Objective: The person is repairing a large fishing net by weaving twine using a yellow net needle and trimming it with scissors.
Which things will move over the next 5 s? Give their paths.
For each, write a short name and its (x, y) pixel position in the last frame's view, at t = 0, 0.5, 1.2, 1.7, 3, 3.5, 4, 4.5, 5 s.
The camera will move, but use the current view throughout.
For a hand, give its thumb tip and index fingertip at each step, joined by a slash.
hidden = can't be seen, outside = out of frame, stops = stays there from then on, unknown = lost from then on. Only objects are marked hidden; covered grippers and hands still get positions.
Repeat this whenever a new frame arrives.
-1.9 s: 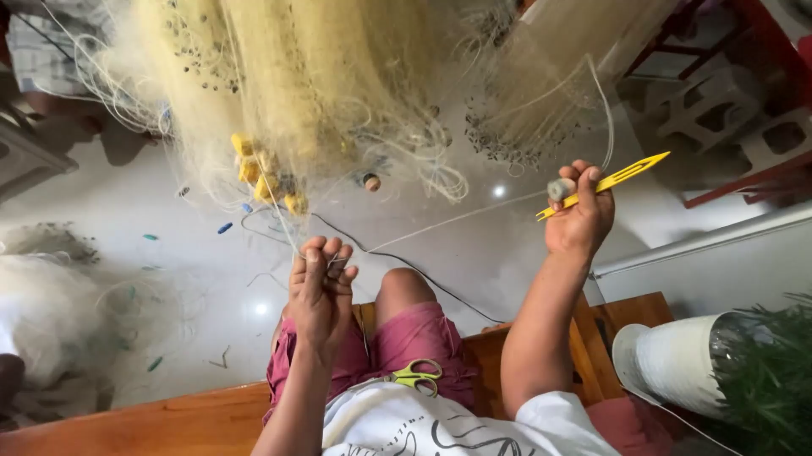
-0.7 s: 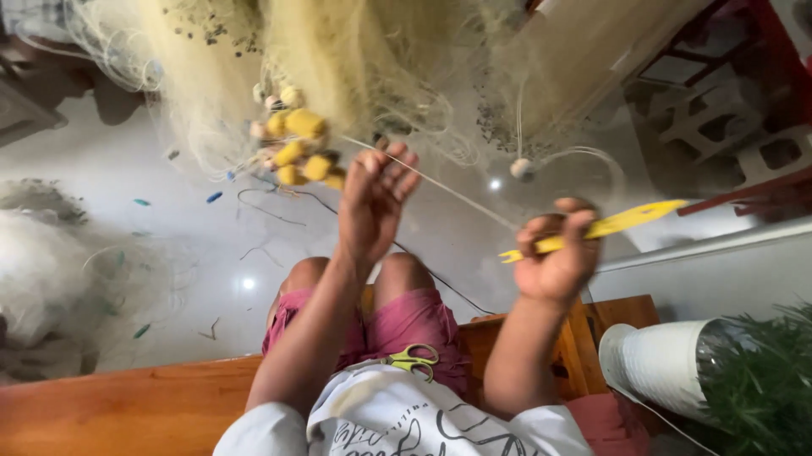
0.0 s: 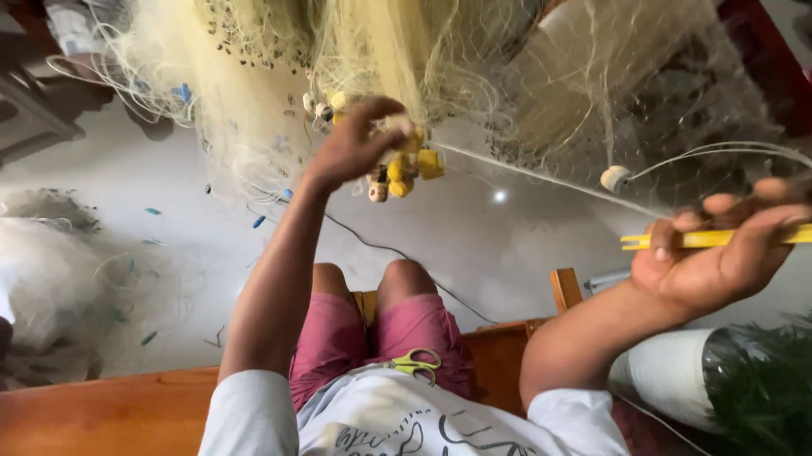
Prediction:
yellow net needle: (717, 238) (761, 200) (627, 202) (576, 210) (555, 228) (565, 230) (508, 234) (582, 219) (598, 210)
large pale yellow fishing net with floats: (311, 76) (316, 67) (296, 70) (298, 88) (304, 89) (300, 92) (290, 88) (295, 72) (300, 87)
left hand: (404, 130)/(406, 109) (232, 172)/(237, 153) (454, 197)/(473, 179) (360, 230)/(374, 222) (390, 238)/(404, 244) (371, 233)/(381, 232) (449, 250)/(461, 236) (415, 212)/(435, 170) (357, 241)/(371, 231)
right hand: (803, 215)/(763, 192) (781, 171)/(746, 160) (627, 182)/(606, 176) (577, 190)/(563, 185) (560, 214)/(546, 207) (568, 216)/(551, 208) (524, 218)/(482, 221) (575, 205)/(555, 201) (589, 196)/(576, 193)

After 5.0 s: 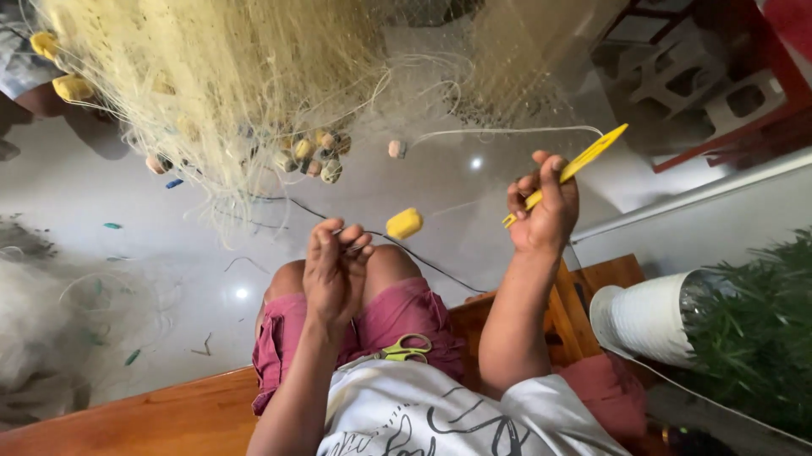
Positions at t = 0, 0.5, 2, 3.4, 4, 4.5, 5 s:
yellow net needle: (566, 174) (544, 183) (564, 177) (470, 221) (532, 219) (513, 214) (482, 214)
large pale yellow fishing net with floats: (228, 76) (239, 83) (196, 68) (245, 101) (232, 94) (234, 98) (241, 106)
left hand: (323, 236)/(336, 224) (312, 260)/(328, 250) (290, 216)/(299, 201) (438, 261)/(451, 250) (387, 233)/(401, 220) (296, 242)/(305, 228) (384, 249)/(390, 241)
right hand: (556, 159)/(543, 158) (533, 169)/(521, 168) (553, 157)/(539, 152) (507, 231)/(442, 219) (515, 196)/(515, 191) (501, 191)/(499, 187) (502, 200)/(457, 200)

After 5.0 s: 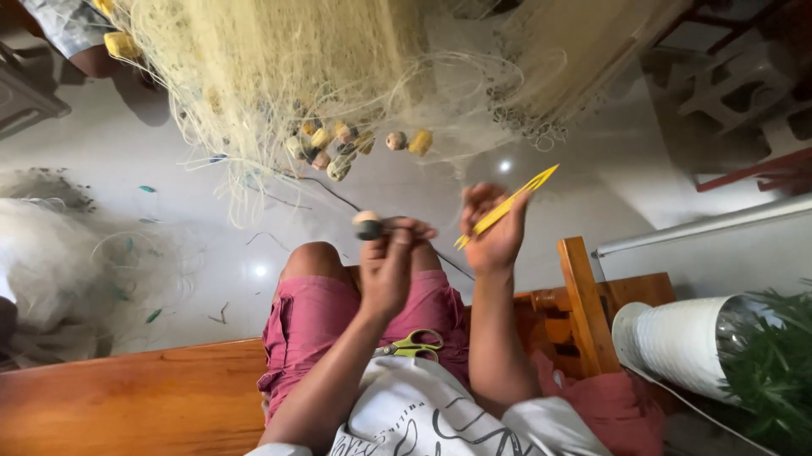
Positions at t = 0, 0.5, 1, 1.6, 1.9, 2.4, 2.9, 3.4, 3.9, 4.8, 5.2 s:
yellow net needle: (507, 205) (566, 216) (599, 180) (558, 180) (493, 218) (664, 199) (696, 205) (699, 208) (591, 198) (553, 200) (543, 196)
large pale yellow fishing net with floats: (273, 70) (265, 64) (258, 67) (298, 75) (295, 74) (264, 59) (266, 51) (277, 51) (272, 52) (260, 40) (258, 40)
left hand: (403, 231)/(410, 223) (412, 191)/(433, 153) (296, 210)/(304, 196) (396, 265)/(409, 252) (460, 258)/(477, 240) (438, 130)/(452, 92) (400, 2)/(413, 3) (424, 188)/(428, 78) (351, 139)/(367, 118) (322, 68)/(342, 77) (328, 68)/(337, 69)
right hand: (530, 192)/(483, 188) (549, 188)/(528, 184) (590, 151)/(571, 149) (551, 153)/(532, 157) (530, 223)/(443, 222) (664, 168)/(660, 129) (702, 169)/(684, 132) (706, 183)/(695, 138) (600, 169)/(592, 148) (561, 170)/(552, 158) (550, 166)/(541, 154)

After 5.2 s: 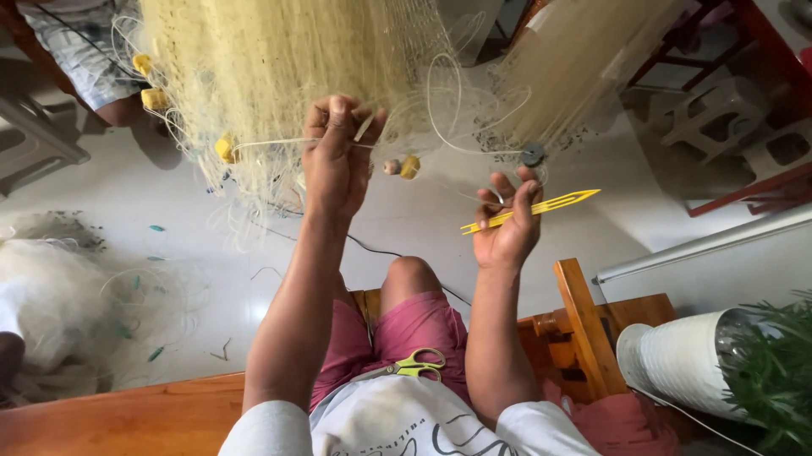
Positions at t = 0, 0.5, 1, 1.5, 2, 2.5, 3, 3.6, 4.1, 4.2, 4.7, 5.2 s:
yellow net needle: (532, 210) (501, 182) (392, 102) (404, 74) (376, 93) (360, 92) (362, 110) (357, 141) (365, 134) (389, 100) (566, 64) (469, 235)
large pale yellow fishing net with floats: (279, 82) (283, 72) (266, 68) (256, 84) (250, 90) (253, 92) (254, 98) (263, 100) (268, 98) (269, 97) (271, 92) (266, 77)
left hand: (338, 103)/(345, 104) (336, 116)/(350, 113) (329, 123)/(348, 122) (314, 127)/(332, 122) (287, 153)/(320, 166) (296, 156)/(300, 162) (314, 153)/(295, 168) (325, 154)/(310, 174) (329, 156)/(321, 163) (326, 155)/(313, 167) (313, 148)/(289, 155) (170, 105)/(182, 100)
right hand: (536, 183)/(527, 173) (466, 181)/(473, 178) (359, 112)/(355, 89) (379, 69)/(385, 81) (342, 113)/(343, 105) (325, 122)/(334, 128) (337, 127)/(347, 137) (350, 135)/(335, 122) (387, 129)/(367, 124) (417, 108)/(390, 90) (540, 72)/(540, 74) (463, 248)/(466, 253)

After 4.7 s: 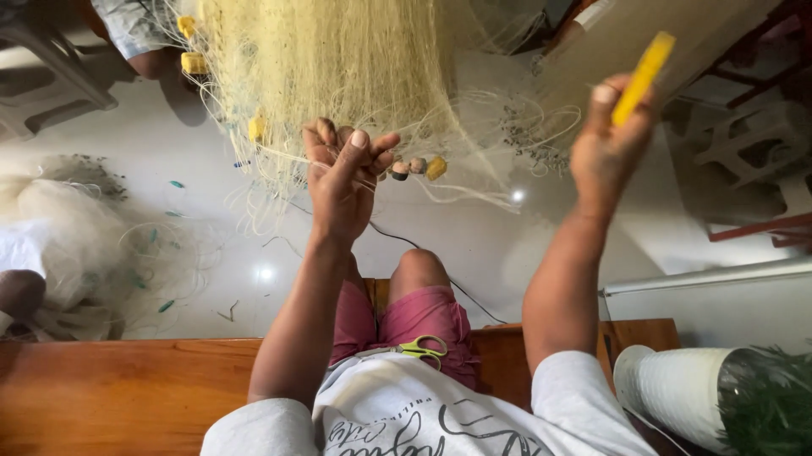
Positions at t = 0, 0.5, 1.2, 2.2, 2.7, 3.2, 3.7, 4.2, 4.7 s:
yellow net needle: (641, 82) (496, 239) (422, 340) (423, 198) (508, 247) (640, 244) (414, 131) (409, 136) (418, 124)
green-handled scissors: (416, 348) (416, 348) (420, 351) (390, 218) (511, 232) (637, 233) (390, 131) (374, 134) (379, 126)
large pale yellow fishing net with floats: (327, 76) (325, 61) (323, 48) (305, 58) (311, 70) (336, 56) (337, 47) (334, 67) (326, 70)
left hand: (362, 139)/(335, 142) (226, 81)/(238, 76) (144, 63)/(145, 63) (211, 93)/(180, 113) (131, 43)/(106, 77) (200, 58)/(175, 85) (279, 84)/(252, 101) (292, 99)/(265, 115) (260, 111)/(235, 125)
right hand: (611, 87)/(609, 88) (488, 251)/(489, 256) (430, 362)/(434, 345) (417, 226)/(389, 179) (489, 273)/(486, 238) (585, 261)/(591, 216) (410, 162)/(384, 130) (410, 164)/(381, 135) (409, 157)/(384, 118)

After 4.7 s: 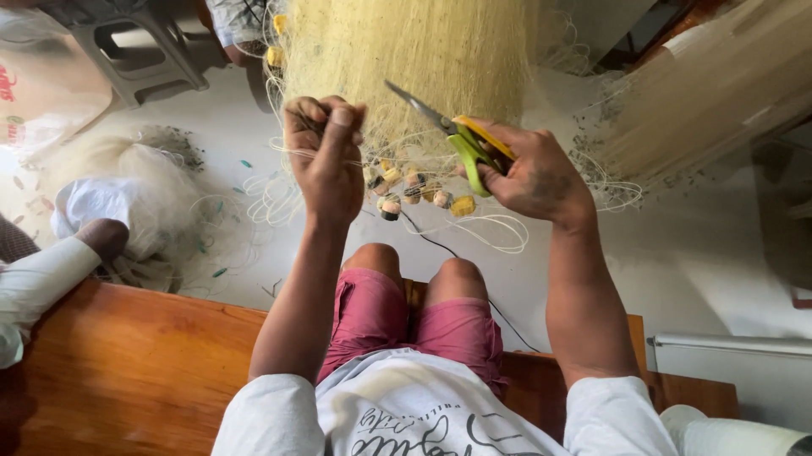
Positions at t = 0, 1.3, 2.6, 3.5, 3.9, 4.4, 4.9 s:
yellow net needle: (486, 137) (456, 135) (437, 157) (448, 159) (486, 111) (534, 123) (581, 119)
green-handled scissors: (457, 134) (432, 130) (413, 139) (425, 136) (468, 83) (511, 106) (554, 94)
large pale yellow fishing net with floats: (406, 76) (395, 67) (383, 73) (396, 73) (397, 71) (405, 56) (419, 48)
left hand: (340, 108)/(316, 118) (321, 117)/(256, 92) (331, 130)/(266, 118) (351, 131)/(293, 116) (332, 126)/(299, 113) (328, 116)/(330, 112) (323, 97)/(309, 103)
right hand: (471, 168)/(453, 127) (451, 163)/(436, 112) (449, 169)/(425, 116) (459, 165)/(436, 115) (448, 118)/(468, 77) (547, 144)/(530, 91) (561, 117)/(579, 67)

